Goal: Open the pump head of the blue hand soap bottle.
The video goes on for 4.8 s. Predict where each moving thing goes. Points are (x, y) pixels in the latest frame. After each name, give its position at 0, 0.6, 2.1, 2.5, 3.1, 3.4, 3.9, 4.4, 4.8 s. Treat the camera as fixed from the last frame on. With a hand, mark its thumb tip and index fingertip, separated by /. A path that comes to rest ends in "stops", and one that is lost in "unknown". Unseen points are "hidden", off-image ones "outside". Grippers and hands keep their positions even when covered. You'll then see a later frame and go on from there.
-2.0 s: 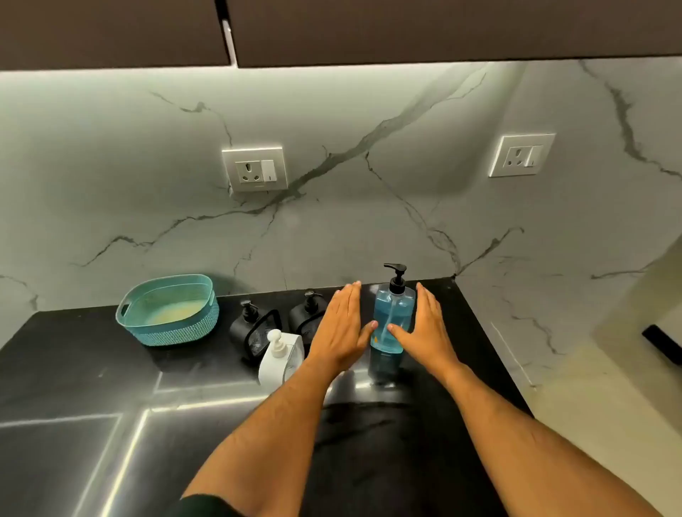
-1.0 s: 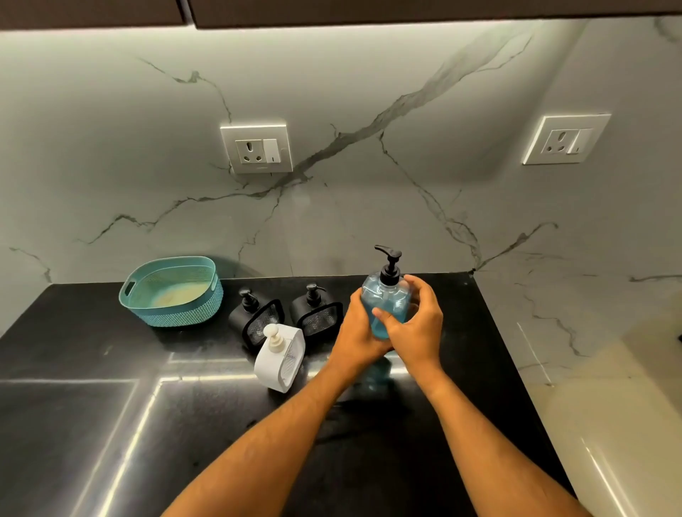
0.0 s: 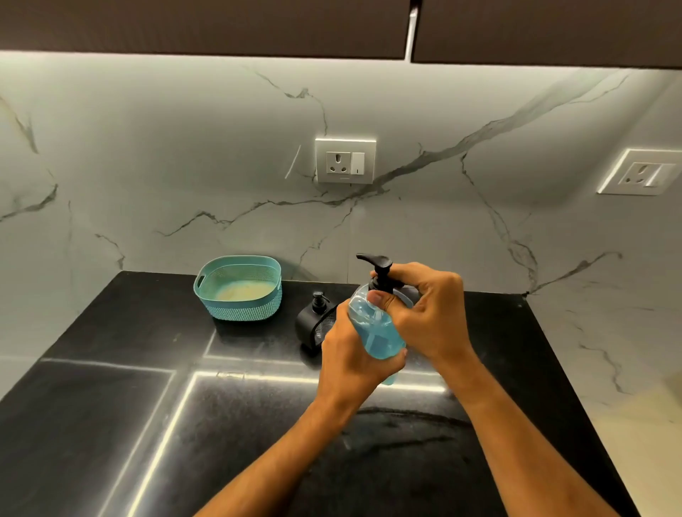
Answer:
clear bottle of blue soap: (377, 322) (374, 323) (391, 326) (392, 326) (399, 329) (402, 331) (409, 336) (415, 337) (419, 334)
black pump head with tube: (382, 282) (376, 285) (396, 288) (403, 280) (440, 218) (454, 209) (515, 195) (570, 228) (623, 270)
left hand: (407, 349)/(367, 303) (401, 353)/(360, 302) (416, 360)/(374, 304) (421, 360)/(378, 300) (425, 361)/(386, 301) (429, 364)/(389, 304) (433, 368)/(397, 312) (438, 368)/(404, 315) (446, 366)/(407, 318)
right hand: (371, 288)/(378, 270) (368, 294)/(376, 253) (371, 295)/(397, 262) (388, 289)/(403, 257) (422, 225)/(439, 190) (436, 212)/(454, 177) (492, 197)/(520, 164) (546, 222)/(584, 194) (604, 267)/(632, 248)

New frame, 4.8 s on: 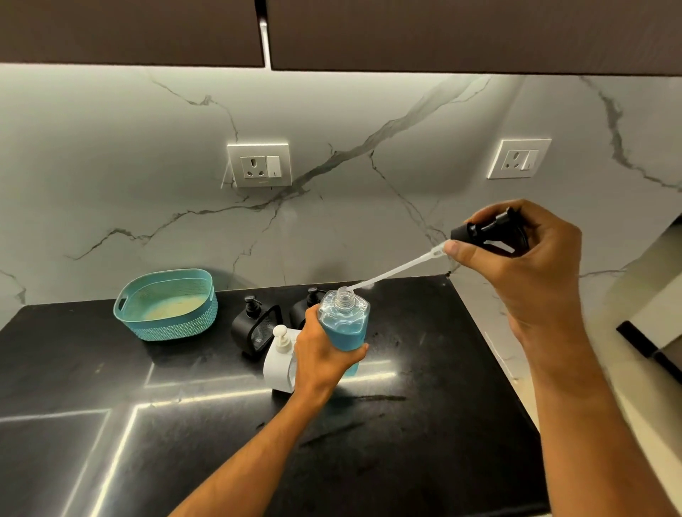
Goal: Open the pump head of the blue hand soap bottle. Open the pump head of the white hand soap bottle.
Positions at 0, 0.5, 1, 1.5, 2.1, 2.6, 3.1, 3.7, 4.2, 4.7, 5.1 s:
clear bottle of blue soap: (344, 321) (348, 324) (364, 334) (379, 329) (383, 318) (381, 321) (377, 326) stops
black pump head with tube: (467, 236) (453, 268) (437, 347) (439, 373) (432, 378) (430, 378) (431, 378) (426, 378) stops
white soap bottle: (280, 362) (280, 362) (280, 362) (280, 362) (280, 362) (280, 362) (280, 362) (280, 362) (288, 362) (285, 364) (296, 360)
white pump head with tube: (282, 342) (282, 342) (282, 342) (282, 342) (282, 342) (282, 342) (282, 342) (282, 342) (281, 340) (289, 335) (301, 337)
left hand: (371, 346)/(332, 308) (374, 347)/(334, 309) (391, 359)/(352, 323) (405, 348)/(362, 322) (408, 331)/(362, 315) (405, 340)/(362, 315) (400, 345)/(350, 319) (309, 372)/(261, 345) (292, 363)/(277, 341) (291, 367)/(277, 337) (297, 365)/(287, 332)
right hand: (454, 235)/(477, 218) (437, 268)/(460, 261) (423, 346)/(439, 342) (422, 374)/(439, 364) (420, 384)/(429, 370) (419, 384)/(429, 369) (415, 380)/(436, 360) (326, 367)/(330, 348) (272, 350)/(282, 330) (274, 341)/(290, 335) (293, 349)/(292, 328)

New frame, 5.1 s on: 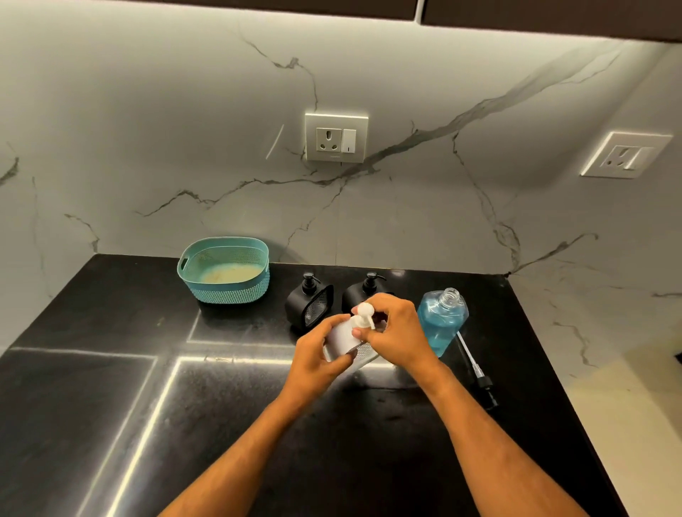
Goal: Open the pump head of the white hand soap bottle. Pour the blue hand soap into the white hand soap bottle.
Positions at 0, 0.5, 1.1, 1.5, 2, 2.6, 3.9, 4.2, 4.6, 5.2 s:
white soap bottle: (347, 342) (347, 343) (343, 340) (339, 340) (339, 341) (344, 343) (340, 361) stops
white pump head with tube: (361, 321) (362, 317) (361, 317) (358, 321) (359, 318) (369, 303) (409, 395) (408, 403) stops
left hand: (357, 349)/(350, 314) (357, 348)/(349, 312) (354, 349)/(347, 312) (353, 349)/(345, 311) (352, 350)/(346, 313) (349, 358)/(338, 324) (372, 390)/(331, 350) (368, 399)/(326, 346) (369, 398)/(329, 340) (361, 401)/(332, 331)
right hand: (354, 332)/(355, 311) (357, 325)/(363, 278) (355, 327)/(371, 273) (350, 334)/(357, 298) (340, 331)/(355, 301) (360, 307)/(367, 296) (397, 402)/(408, 390) (395, 409)/(407, 393) (392, 406)/(409, 388) (415, 345)/(470, 327)

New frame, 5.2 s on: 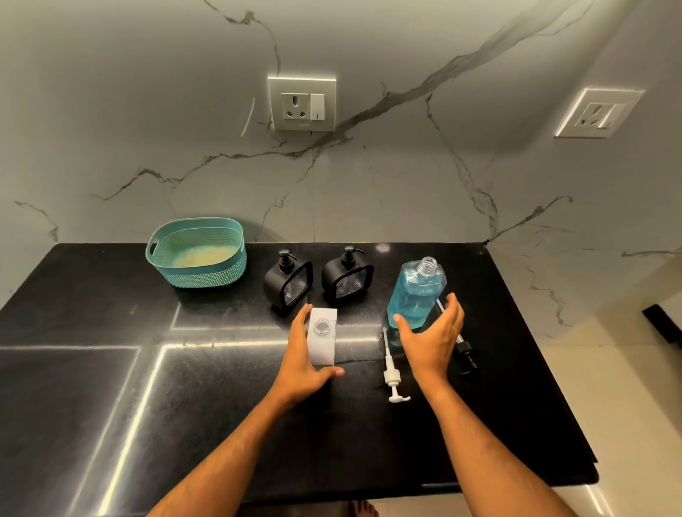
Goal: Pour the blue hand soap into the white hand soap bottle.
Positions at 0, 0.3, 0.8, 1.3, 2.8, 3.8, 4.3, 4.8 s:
clear bottle of blue soap: (417, 293) (414, 290) (415, 291) (414, 296) (380, 266) (400, 268) stops
white soap bottle: (322, 336) (321, 336) (324, 334) (326, 333) (342, 289) stops
left hand: (343, 374)/(311, 309) (337, 374)/(312, 308) (346, 369)/(315, 306) (349, 369)/(317, 302) (374, 318)/(325, 249) (372, 320)/(328, 251) stops
right hand: (394, 317)/(448, 296) (399, 316)/(438, 281) (403, 314)/(437, 277) (395, 311)/(426, 282) (381, 279)/(405, 241) (393, 280)/(404, 240) (396, 279)/(404, 238) (401, 278)/(405, 239)

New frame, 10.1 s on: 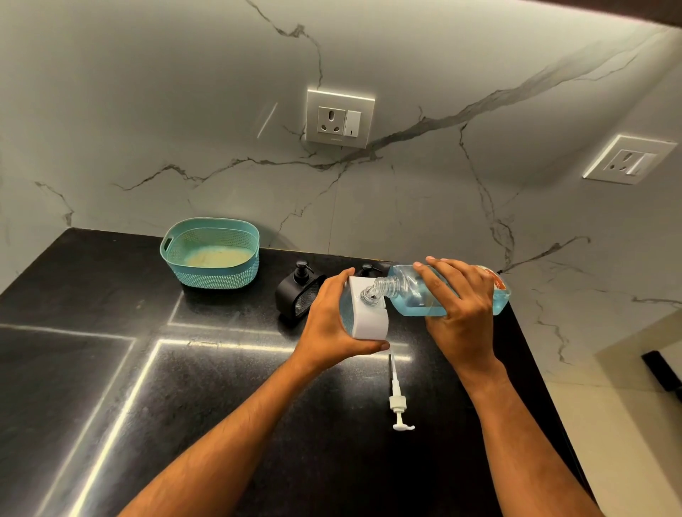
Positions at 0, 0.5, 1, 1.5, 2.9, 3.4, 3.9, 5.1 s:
clear bottle of blue soap: (443, 291) (443, 291) (442, 291) (443, 293) (422, 295) (425, 309) (430, 319) (427, 321)
white soap bottle: (365, 309) (365, 310) (364, 311) (365, 312) (368, 308) (366, 314) (352, 327) (345, 339)
left hand: (390, 341)/(353, 270) (390, 342)/(354, 271) (390, 343)/(354, 271) (390, 344)/(354, 272) (395, 343)/(360, 269) (392, 346)/(359, 276) (375, 360)/(346, 296) (361, 373)/(338, 306)
right hand: (423, 298)/(429, 264) (422, 298)/(429, 263) (423, 299)/(427, 264) (424, 301)/(428, 265) (413, 308)/(437, 271) (407, 314)/(438, 276) (417, 328)/(441, 294) (420, 335)/(440, 291)

